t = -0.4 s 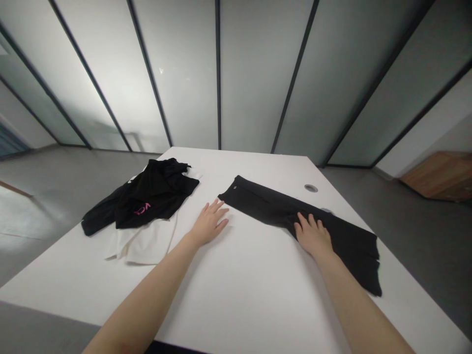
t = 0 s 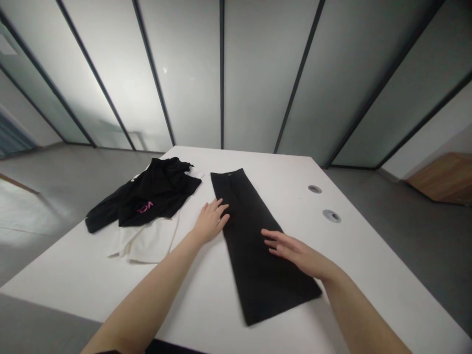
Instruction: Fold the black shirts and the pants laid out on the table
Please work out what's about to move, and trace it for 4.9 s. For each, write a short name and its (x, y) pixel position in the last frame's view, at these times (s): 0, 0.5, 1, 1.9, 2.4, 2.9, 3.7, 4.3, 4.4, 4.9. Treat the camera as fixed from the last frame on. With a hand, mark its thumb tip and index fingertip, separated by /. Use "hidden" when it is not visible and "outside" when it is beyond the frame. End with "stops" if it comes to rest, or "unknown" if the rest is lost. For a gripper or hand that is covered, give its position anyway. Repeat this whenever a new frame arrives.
black pants: (252, 231) (229, 236) (237, 253) (243, 277) (240, 286) (241, 282) (238, 276) (238, 254) stops
left hand: (227, 215)/(227, 207) (226, 222)/(225, 210) (232, 226)/(232, 224) (236, 232)/(236, 236) (238, 231)/(240, 225) (239, 233)/(232, 213) (236, 224)/(234, 211) (238, 193)/(233, 185) (240, 198)/(231, 190) (241, 194)/(234, 186)
right hand: (274, 245)/(261, 232) (254, 259)/(244, 246) (254, 250)/(252, 253) (254, 250)/(256, 262) (255, 245)/(252, 247) (255, 248)/(248, 238) (254, 249)/(247, 240) (255, 256)/(245, 246) (255, 255)/(246, 243) (255, 264)/(247, 241)

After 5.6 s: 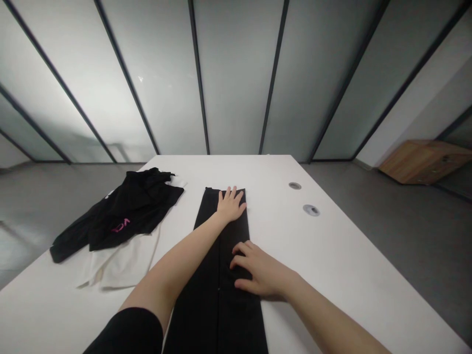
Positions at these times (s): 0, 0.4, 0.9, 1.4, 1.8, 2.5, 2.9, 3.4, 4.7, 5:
black pants: (221, 265) (221, 267) (225, 268) (224, 230) (221, 214) (220, 221) (222, 206) (221, 200) (221, 207) (221, 208)
left hand: (243, 204)/(240, 193) (246, 214)/(242, 204) (226, 253)/(221, 232) (227, 212)/(219, 201) (224, 199)/(219, 191) (209, 292)/(219, 265) (216, 257)/(221, 237) (219, 254)/(219, 241) (220, 254)/(220, 255) (217, 258)/(218, 260)
right hand: (237, 287)/(231, 272) (235, 281)/(232, 277) (238, 255)/(238, 257) (242, 249)/(237, 235) (239, 263)/(232, 243) (232, 295)/(222, 269) (236, 260)/(231, 239) (241, 249)/(235, 239) (234, 250)/(227, 250) (230, 267)/(223, 258)

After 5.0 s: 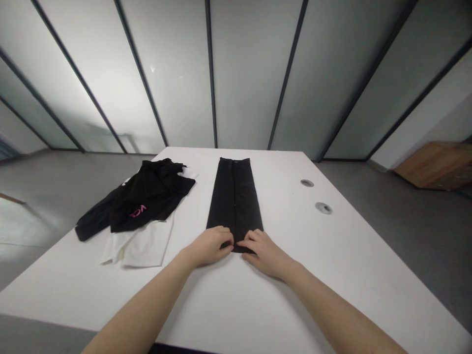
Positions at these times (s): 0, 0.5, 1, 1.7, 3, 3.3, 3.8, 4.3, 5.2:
black pants: (235, 200) (237, 199) (237, 199) (236, 211) (235, 241) (233, 251) (238, 259) (239, 266) (238, 259)
left hand: (231, 247)/(232, 248) (230, 249)/(233, 244) (232, 248)/(235, 245) (242, 257)/(235, 261) (242, 281)/(248, 252) (242, 263)/(247, 241) (243, 262)/(250, 244) (246, 265)/(248, 260) (244, 263)/(249, 242)
right hand: (243, 256)/(236, 247) (247, 246)/(242, 245) (243, 252)/(238, 252) (249, 240)/(246, 243) (263, 227)/(260, 219) (251, 239)/(246, 226) (252, 236)/(247, 228) (258, 229)/(258, 231) (262, 224)/(257, 224)

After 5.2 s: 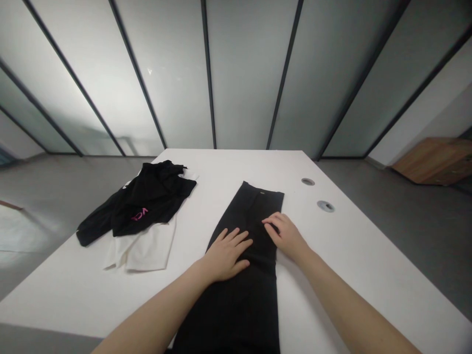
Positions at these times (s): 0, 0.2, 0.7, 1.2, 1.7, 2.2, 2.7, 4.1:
black pants: (243, 260) (239, 254) (239, 250) (240, 232) (240, 225) (239, 208) (239, 201) (243, 242)
left hand: (250, 264)/(254, 242) (246, 252)/(245, 228) (243, 252)/(240, 243) (240, 242)/(240, 223) (241, 256)/(238, 245) (242, 261)/(242, 240) (240, 258)/(238, 241) (237, 241)/(237, 232)
right hand: (266, 224)/(261, 224) (258, 239)/(251, 238) (260, 236)/(255, 224) (252, 251)/(247, 243) (251, 254)/(255, 253) (254, 254)/(246, 241) (252, 249)/(248, 241) (254, 243)/(248, 241)

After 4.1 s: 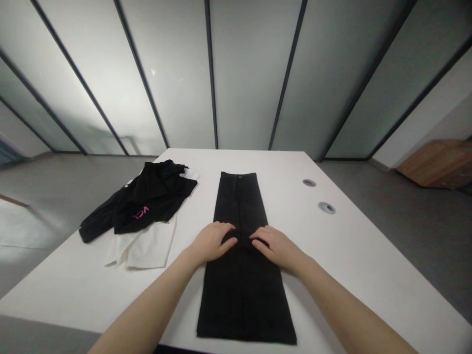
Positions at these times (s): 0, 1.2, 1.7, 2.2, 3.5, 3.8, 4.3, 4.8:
black pants: (242, 242) (246, 278) (248, 288) (248, 288) (235, 213) (235, 214) (236, 218) (237, 219)
left hand: (235, 241)/(236, 232) (225, 236)/(232, 232) (223, 231)/(214, 217) (222, 226)/(219, 227) (219, 213)/(218, 216) (217, 218)/(214, 213) (218, 224)/(216, 218) (216, 231)/(215, 226)
right hand: (252, 243)/(247, 241) (260, 236)/(254, 233) (267, 232)/(270, 221) (264, 234)/(266, 237) (257, 221)/(259, 217) (256, 226)/(255, 218) (258, 230)/(258, 222) (260, 231)/(258, 229)

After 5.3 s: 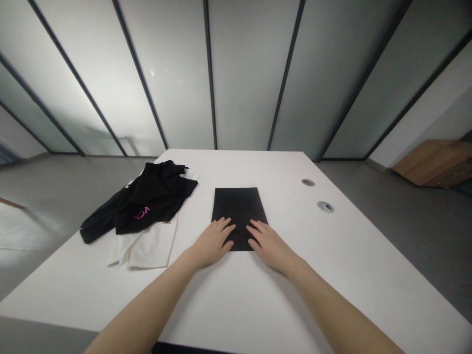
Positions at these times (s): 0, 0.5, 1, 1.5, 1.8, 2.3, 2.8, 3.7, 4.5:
black pants: (238, 218) (241, 251) (242, 279) (243, 278) (242, 281) (243, 281) (244, 281) (247, 266) (245, 228)
left hand: (234, 241)/(237, 227) (236, 240)/(236, 224) (237, 237)/(237, 222) (219, 224)/(213, 214) (219, 226)/(216, 222) (222, 219)/(214, 214) (221, 221)/(212, 218) (225, 230)/(220, 226) (227, 233)/(229, 231)
right hand: (249, 239)/(244, 227) (242, 243)/(240, 228) (239, 241)/(237, 225) (259, 225)/(261, 217) (261, 227)/(261, 225) (261, 222)/(261, 216) (263, 227)/(264, 223) (264, 229)/(261, 226) (265, 229)/(259, 225)

